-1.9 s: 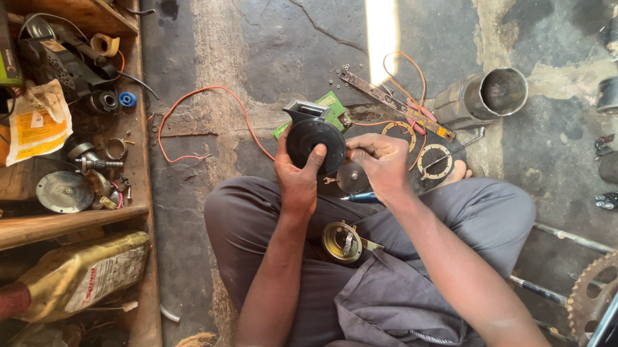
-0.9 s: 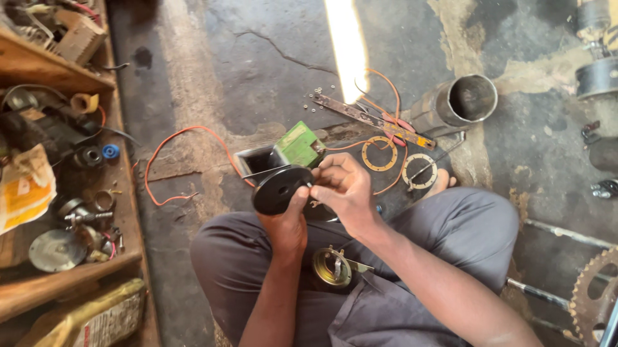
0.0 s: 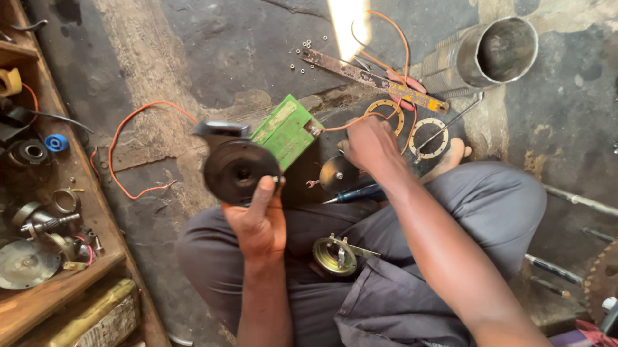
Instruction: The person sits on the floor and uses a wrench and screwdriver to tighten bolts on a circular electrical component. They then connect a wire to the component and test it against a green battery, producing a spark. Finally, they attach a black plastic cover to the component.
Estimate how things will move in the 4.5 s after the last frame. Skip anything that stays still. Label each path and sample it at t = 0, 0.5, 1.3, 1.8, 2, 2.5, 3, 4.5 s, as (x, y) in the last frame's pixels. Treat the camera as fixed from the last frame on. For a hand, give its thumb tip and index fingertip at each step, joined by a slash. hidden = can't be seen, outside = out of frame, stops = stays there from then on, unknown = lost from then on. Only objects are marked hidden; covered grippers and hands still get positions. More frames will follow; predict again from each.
black plastic horn cover: (239, 168) (269, 168) (333, 169) (332, 166) (329, 166) (322, 166) (319, 169) (314, 172)
small silver bolt: hidden hidden (351, 174) (344, 182) (332, 184) (337, 170) (335, 177) hidden
left hand: (270, 179)/(239, 157) (287, 185)/(239, 156) (325, 190)/(334, 172) (315, 191)/(322, 169) (308, 189)/(312, 166) (301, 190)/(303, 171) (304, 192)/(305, 175) (302, 190)/(286, 178)
right hand: (341, 145)/(355, 135) (340, 150)/(348, 137) (369, 157)/(360, 165) (366, 171)/(351, 181) (361, 178)/(342, 183) (351, 164)/(346, 166) (342, 170)/(349, 164) (332, 177)/(332, 176)

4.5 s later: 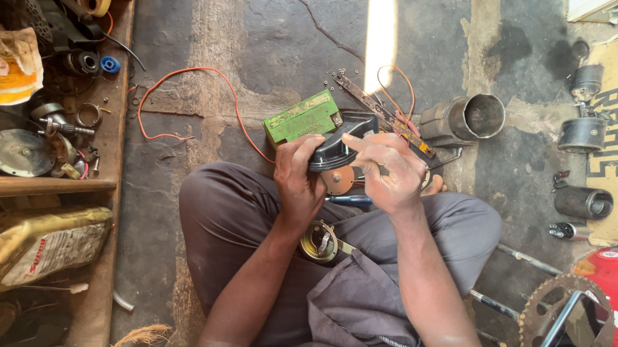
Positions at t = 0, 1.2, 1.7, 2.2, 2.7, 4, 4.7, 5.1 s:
black plastic horn cover: (341, 143) (344, 143) (358, 160) (347, 166) (315, 140) (335, 148) stops
small silver bolt: hidden hidden (363, 149) (352, 148) (299, 128) (315, 130) (318, 133) (314, 135)
left hand: (323, 158)/(319, 137) (326, 159)/(324, 140) (353, 174)/(352, 135) (348, 180)/(347, 142) (319, 156)/(298, 119) (331, 161)/(319, 126) stops
right hand: (355, 151)/(360, 144) (361, 152)/(361, 145) (369, 141)/(377, 135) (364, 140)/(367, 142) (375, 174)/(377, 165) (371, 147)/(381, 146) (372, 146)/(381, 148) (369, 145)/(380, 140)

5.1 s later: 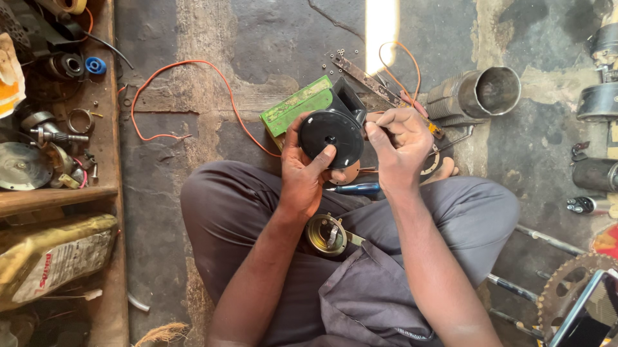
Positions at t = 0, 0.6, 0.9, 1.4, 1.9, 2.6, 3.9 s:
black plastic horn cover: (333, 133) (329, 130) (336, 126) (340, 129) (315, 127) (293, 119) (307, 118)
small silver bolt: (310, 121) (306, 124) (319, 132) hidden hidden (260, 126) (279, 132)
small silver bolt: (365, 127) (349, 130) (363, 128) (367, 137) (342, 130) (306, 115) (301, 101)
left hand: (334, 149)/(313, 113) (331, 146)/(307, 114) (332, 146)/(313, 116) (330, 153)/(318, 132) (307, 148)/(286, 125) (278, 137)/(257, 109) (305, 139)/(278, 113)
right hand: (369, 127)/(381, 121) (353, 138)/(382, 122) (362, 134)/(388, 118) (373, 135)/(387, 113) (364, 154)/(368, 145) (365, 138)/(367, 134) (328, 141)/(346, 140)

